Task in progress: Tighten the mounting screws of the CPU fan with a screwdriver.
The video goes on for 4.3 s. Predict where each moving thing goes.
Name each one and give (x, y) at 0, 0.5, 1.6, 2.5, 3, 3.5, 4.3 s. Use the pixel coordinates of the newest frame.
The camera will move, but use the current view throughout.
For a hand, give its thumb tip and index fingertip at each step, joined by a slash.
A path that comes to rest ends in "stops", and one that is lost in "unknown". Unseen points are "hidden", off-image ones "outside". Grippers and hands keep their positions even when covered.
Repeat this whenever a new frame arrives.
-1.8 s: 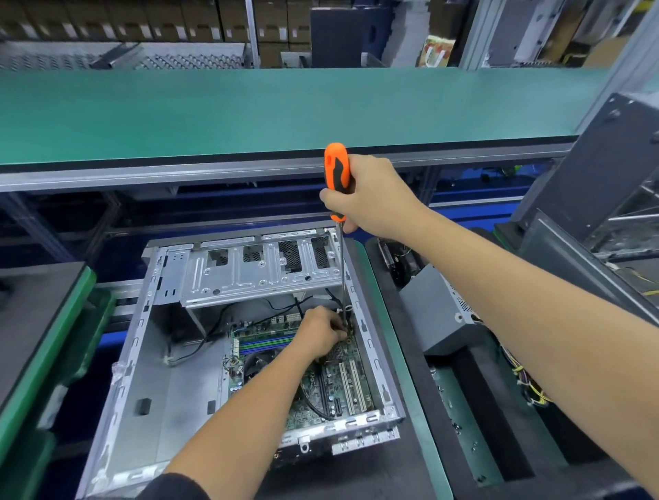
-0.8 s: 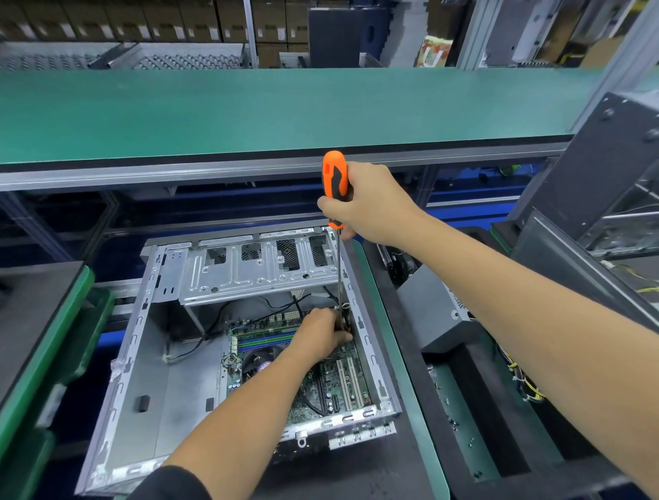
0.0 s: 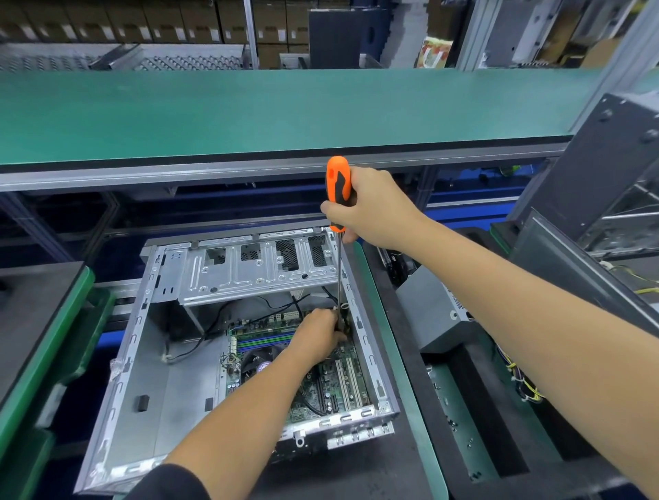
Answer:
orange and black screwdriver: (339, 198) (322, 191) (338, 212) (339, 216) (332, 220) (336, 220) (339, 216)
right hand: (325, 200)/(346, 202) (312, 196)/(329, 195) (327, 218)/(347, 218) (326, 220)/(348, 219) (321, 225)/(341, 223) (324, 224)/(344, 223) (328, 220)/(348, 219)

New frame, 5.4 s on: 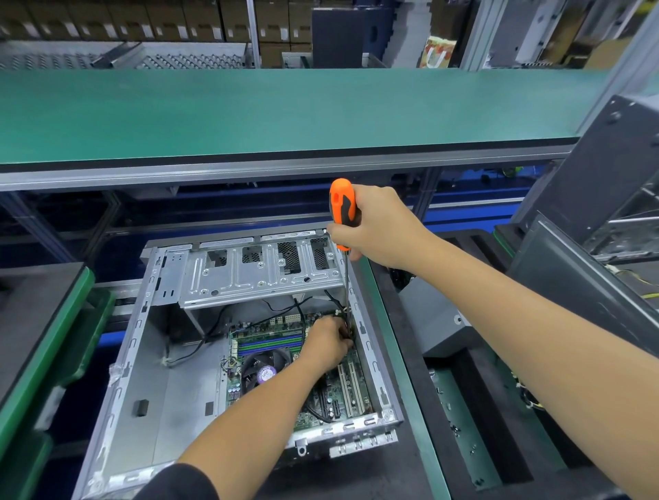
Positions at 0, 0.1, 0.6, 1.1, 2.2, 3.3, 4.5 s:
orange and black screwdriver: (344, 218) (343, 217) (345, 217) (345, 212) (340, 224) (342, 230) (337, 249)
right hand: (329, 223)/(352, 221) (329, 223)/(352, 221) (332, 223)/(353, 222) (331, 218)/(324, 175) (319, 193)/(327, 200) (318, 203)/(330, 208) (313, 208)/(336, 214)

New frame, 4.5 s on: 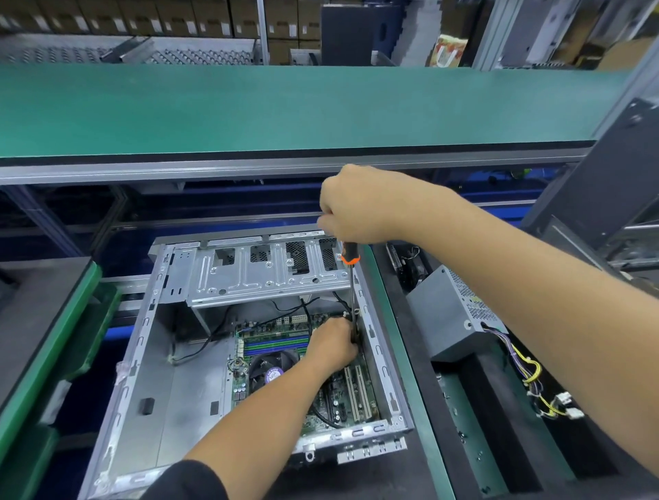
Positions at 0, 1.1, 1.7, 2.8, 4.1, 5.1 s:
orange and black screwdriver: (350, 252) (359, 262) (345, 229) (351, 198) (511, 155) (543, 317)
left hand: (350, 344)/(347, 341) (345, 345)/(346, 348) (347, 345)/(345, 349) (349, 341)/(352, 344) (423, 337)/(439, 359) (492, 455)/(474, 421)
right hand: (326, 210)/(350, 216) (328, 235)/(355, 225) (335, 236)/(335, 219) (326, 194)/(349, 192) (489, 133)/(516, 136) (529, 318)/(545, 311)

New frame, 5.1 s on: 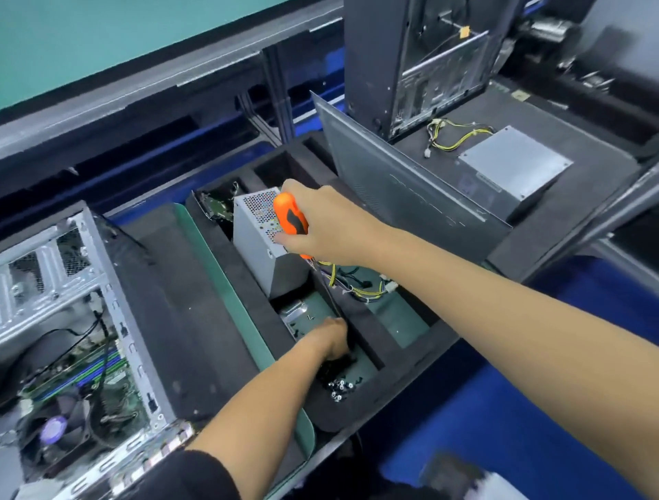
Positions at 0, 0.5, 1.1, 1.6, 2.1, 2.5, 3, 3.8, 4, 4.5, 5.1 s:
orange and black screwdriver: (293, 224) (300, 228) (298, 237) (285, 241) (134, 143) (110, 191) (156, 189) outside hidden outside outside
left hand: (354, 353)/(339, 329) (345, 338)/(341, 332) (346, 346)/(343, 336) (349, 358)/(342, 336) (238, 316)/(235, 316) (232, 323)/(232, 321) (240, 315)/(247, 310) (82, 270)/(91, 277) (39, 311)/(36, 324) (44, 378)/(45, 385) (75, 368)/(56, 383)
right hand: (278, 233)/(294, 216) (287, 241)/(302, 223) (286, 249)/(299, 232) (271, 253)/(285, 237) (99, 151)/(131, 133) (82, 199)/(101, 180) (131, 197)/(147, 180) unknown

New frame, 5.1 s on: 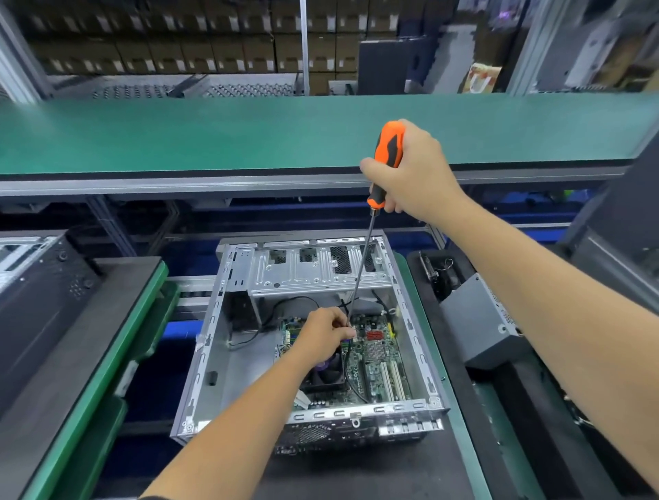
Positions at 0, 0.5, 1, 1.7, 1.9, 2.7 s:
orange and black screwdriver: (385, 162) (379, 169) (383, 180) (372, 233) (378, 237) (385, 256)
left hand: (353, 330)/(347, 332) (348, 331)/(349, 335) (370, 362)/(367, 356) (366, 400)/(373, 407) (369, 403)/(373, 409) (381, 415)/(371, 416)
right hand: (367, 157)/(387, 155) (363, 168)/(379, 166) (360, 184)/(379, 183) (349, 244)/(364, 234) (357, 248)/(367, 236) (373, 274)/(373, 255)

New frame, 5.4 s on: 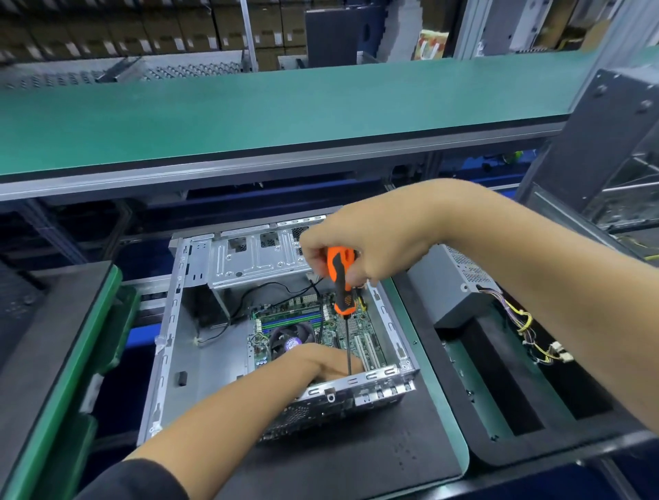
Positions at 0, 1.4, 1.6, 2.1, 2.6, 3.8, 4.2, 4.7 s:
orange and black screwdriver: (342, 283) (348, 257) (357, 258) (358, 243) (389, 130) (492, 222) (491, 229) (493, 236)
left hand: (356, 378)/(346, 385) (356, 387)/(346, 386) (358, 385)/(348, 386) (358, 386)/(345, 386) (366, 331)/(357, 338) (427, 339)/(425, 330) (425, 338)/(423, 331) (427, 328)/(426, 332)
right hand: (341, 278)/(325, 270) (332, 268)/(330, 256) (337, 246)/(339, 238) (338, 229)/(341, 218) (364, 93)/(381, 114) (483, 198)/(487, 208) (483, 208)/(485, 215) (482, 211)/(487, 220)

